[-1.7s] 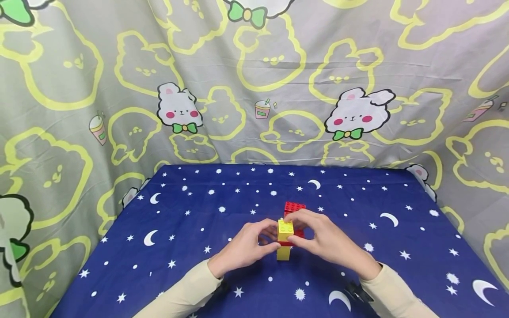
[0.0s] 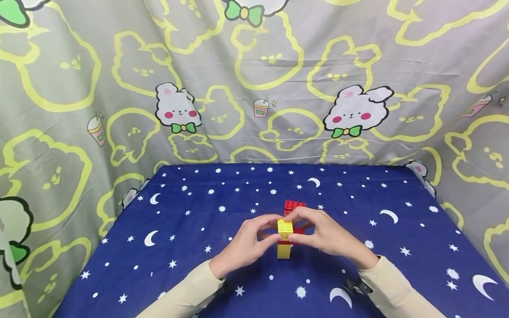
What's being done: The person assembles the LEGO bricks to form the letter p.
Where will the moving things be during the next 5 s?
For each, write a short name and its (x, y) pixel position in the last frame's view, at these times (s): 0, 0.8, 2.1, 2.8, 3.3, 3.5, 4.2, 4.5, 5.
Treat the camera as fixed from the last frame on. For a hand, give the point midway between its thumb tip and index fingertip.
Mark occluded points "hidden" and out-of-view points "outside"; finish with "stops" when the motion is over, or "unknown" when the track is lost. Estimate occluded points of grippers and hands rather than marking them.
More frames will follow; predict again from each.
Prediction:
small square red LEGO brick: hidden (289, 216) (289, 216) (289, 216) (290, 216) (290, 215) (299, 214) (303, 213) (301, 217)
right hand: (286, 233) (298, 211) (297, 213) (292, 218) (292, 220) (292, 219) (301, 214) (306, 212) (302, 219)

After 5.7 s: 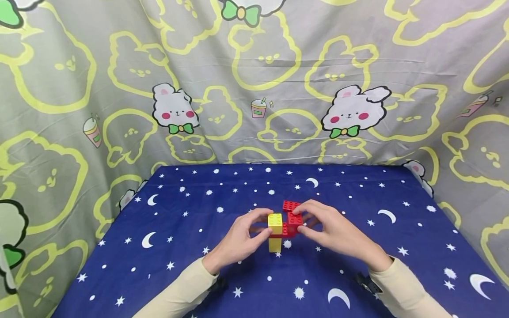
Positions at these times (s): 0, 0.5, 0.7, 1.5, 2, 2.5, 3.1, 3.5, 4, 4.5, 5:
right hand: (296, 225) (294, 226) (293, 225) (296, 227) (293, 222) (294, 223) (296, 218) (300, 208) (303, 203) (301, 205) (298, 208)

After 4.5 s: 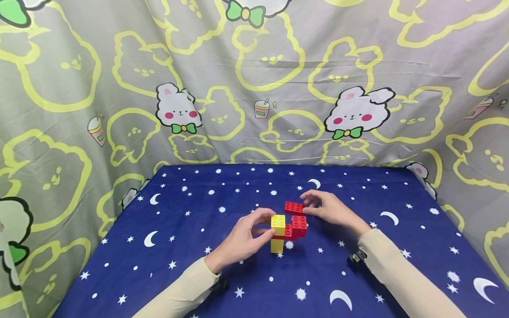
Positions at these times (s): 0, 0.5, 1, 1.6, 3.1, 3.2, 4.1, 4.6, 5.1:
long red LEGO brick: (295, 208) (295, 208) (296, 209) (299, 208) (296, 205) (295, 206) (287, 216) stops
right hand: (303, 206) (301, 208) (300, 211) (304, 209) (301, 206) (300, 208) (293, 219) (293, 221) (294, 223)

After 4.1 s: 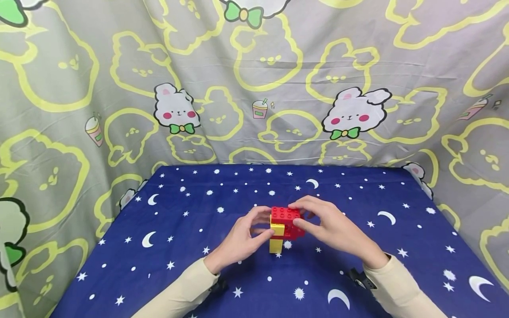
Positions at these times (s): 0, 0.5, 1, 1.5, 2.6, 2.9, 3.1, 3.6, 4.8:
right hand: (291, 219) (291, 221) (292, 223) (289, 220) (288, 219) (287, 219) (287, 219) (288, 219) (303, 227)

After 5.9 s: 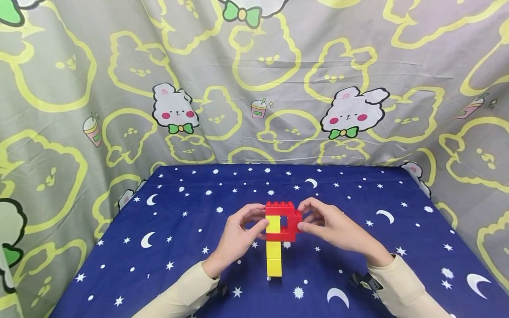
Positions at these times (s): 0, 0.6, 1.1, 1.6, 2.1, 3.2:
left hand: (270, 218) (269, 218) (270, 223) (268, 225) (267, 227) (270, 233)

